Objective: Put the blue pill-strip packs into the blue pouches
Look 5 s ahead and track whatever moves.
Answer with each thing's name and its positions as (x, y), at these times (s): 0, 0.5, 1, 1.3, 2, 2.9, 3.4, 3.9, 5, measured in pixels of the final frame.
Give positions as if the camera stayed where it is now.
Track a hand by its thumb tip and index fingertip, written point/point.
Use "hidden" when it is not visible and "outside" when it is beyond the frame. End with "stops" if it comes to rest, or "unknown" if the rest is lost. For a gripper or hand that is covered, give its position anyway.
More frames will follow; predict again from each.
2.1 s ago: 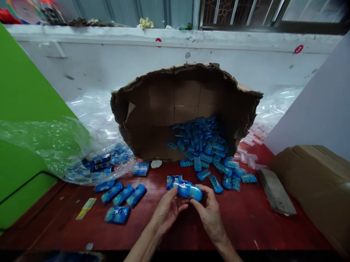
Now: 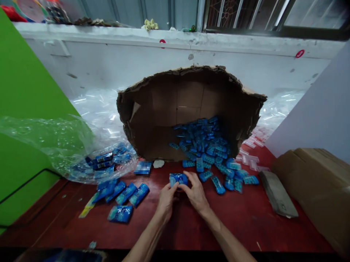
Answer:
blue pouch: (180, 179) (186, 190) (189, 188) (185, 186) (186, 189) (194, 188) (191, 191) (189, 191) (190, 196)
blue pill-strip pack: (206, 175) (206, 175) (203, 171) (202, 169) (199, 181) (201, 188) hidden hidden hidden
left hand: (181, 183)/(181, 184) (188, 185)/(188, 191) (185, 185)/(185, 192) (181, 185)/(183, 192) (182, 186)/(183, 192) (184, 185)/(184, 189) (185, 187)/(191, 189) (186, 189)/(193, 190) (190, 194)/(196, 194)
right hand: (184, 182)/(183, 175) (188, 183)/(189, 191) (206, 177)/(198, 167) (200, 172)/(199, 164) (204, 181)/(203, 172) (201, 196)/(204, 185) (198, 194)/(196, 183) (197, 198)/(194, 182) (195, 208)/(193, 183)

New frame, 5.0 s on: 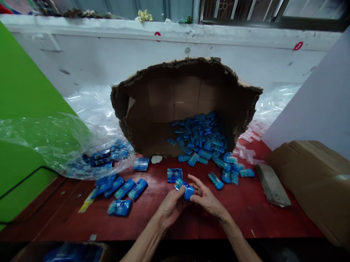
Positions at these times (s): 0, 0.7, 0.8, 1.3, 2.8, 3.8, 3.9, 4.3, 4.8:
blue pouch: (185, 189) (119, 190) (119, 190) hidden hidden hidden hidden hidden hidden
blue pouch: (174, 175) (174, 175) (174, 175) (173, 176) (181, 182) (180, 185) stops
blue pill-strip pack: (215, 180) (215, 180) (215, 180) (215, 180) (215, 180) (206, 174) (201, 174) (203, 176) (199, 180)
filled blue pouch: (138, 189) (138, 189) (137, 191) (116, 191) hidden hidden hidden hidden hidden
filled blue pouch: (125, 188) (125, 188) (128, 192) (108, 192) hidden hidden hidden hidden hidden
filled blue pouch: (119, 207) (119, 207) (119, 207) (101, 216) stops
left hand: (185, 187)/(191, 187) (153, 185)/(157, 182) (159, 183)/(162, 181) (138, 185)/(140, 183) (181, 176)/(180, 183) (176, 180)/(177, 188) (177, 180)/(178, 188) (174, 180)/(176, 188) (174, 182)/(176, 189)
right hand: (191, 200)/(188, 176) (180, 173)/(177, 175) (180, 173)/(178, 175) (179, 173)/(178, 172) (184, 175)/(185, 183) (205, 173)/(206, 163) (204, 173)/(203, 163) (199, 180)/(202, 166) (195, 185)/(194, 175)

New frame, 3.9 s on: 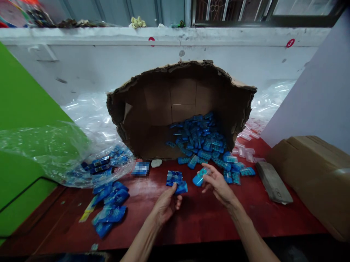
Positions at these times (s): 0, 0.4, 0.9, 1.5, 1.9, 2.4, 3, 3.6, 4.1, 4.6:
blue pill-strip pack: (200, 176) (203, 178) (199, 182) (194, 190) (190, 191) (191, 194) (191, 193) (194, 195) (196, 195) (199, 193)
right hand: (203, 175)/(203, 164) (199, 182)/(202, 167) (196, 187)/(194, 177) (191, 196)/(189, 184) (194, 197)/(188, 187) (194, 199)/(188, 190) (194, 199)/(188, 189) (192, 200)/(188, 189) (192, 201)/(189, 190) (196, 198)/(193, 188)

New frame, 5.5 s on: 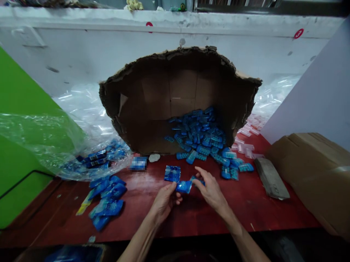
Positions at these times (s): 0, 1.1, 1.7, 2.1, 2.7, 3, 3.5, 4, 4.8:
blue pill-strip pack: (198, 180) (197, 183) (193, 190) (193, 192) (189, 188) hidden hidden hidden hidden
left hand: (177, 183)/(179, 189) (171, 183)/(173, 188) (173, 184)/(175, 185) (173, 183)/(176, 187) (176, 184)/(177, 181) (181, 183)/(184, 183) (179, 185)/(185, 187) (181, 190)/(186, 191) (187, 196)/(188, 188)
right hand: (195, 182)/(195, 170) (200, 189)/(197, 181) (199, 196)/(192, 188) (197, 198)/(191, 189) (187, 191)/(183, 181) (186, 195)/(185, 178) (188, 201)/(185, 177) (187, 204)/(186, 178) (186, 208)/(183, 184)

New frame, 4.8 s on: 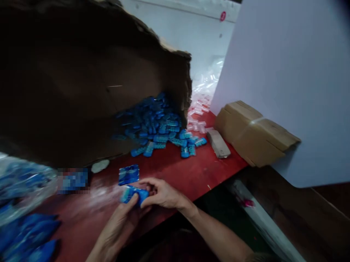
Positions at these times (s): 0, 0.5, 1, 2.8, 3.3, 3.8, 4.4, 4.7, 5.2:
blue pouch: (135, 195) (138, 193) (138, 193) (141, 197) (142, 195) (148, 197) (138, 201) (127, 203) (120, 210)
left hand: (142, 196)/(144, 187) (147, 193)/(147, 185) (145, 192)/(147, 186) (137, 192)/(133, 189) unknown
right hand: (139, 210)/(135, 186) (142, 206)/(137, 184) (143, 207)/(138, 187) (150, 205)/(149, 186) (149, 203)/(150, 184) (156, 203)/(153, 189) (143, 206)/(145, 192) (135, 209)/(139, 197) (133, 214)/(131, 203)

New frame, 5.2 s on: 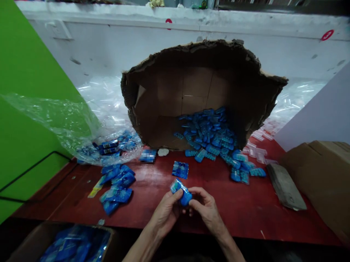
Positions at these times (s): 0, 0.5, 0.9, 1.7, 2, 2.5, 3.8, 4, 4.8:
blue pouch: (182, 192) (185, 189) (187, 194) (190, 192) (190, 192) (190, 192) (136, 179) stops
blue pouch: (180, 170) (180, 170) (180, 170) (180, 170) (180, 170) (180, 170) (183, 177) (181, 179) (189, 184)
left hand: (183, 190)/(187, 194) (183, 188)/(185, 188) (183, 190)/(187, 190) (185, 193)/(187, 186) (185, 193)/(185, 192) (185, 192)/(185, 189) (165, 183)/(164, 181) (183, 183)/(183, 182) (188, 181)/(190, 185)
right hand: (188, 202)/(187, 192) (188, 199)/(194, 183) (188, 204)/(193, 183) (194, 203)/(195, 186) (193, 204)/(190, 191) (192, 204)/(191, 194) (188, 177)/(185, 177) (188, 184)/(183, 182) (193, 180)/(195, 187)

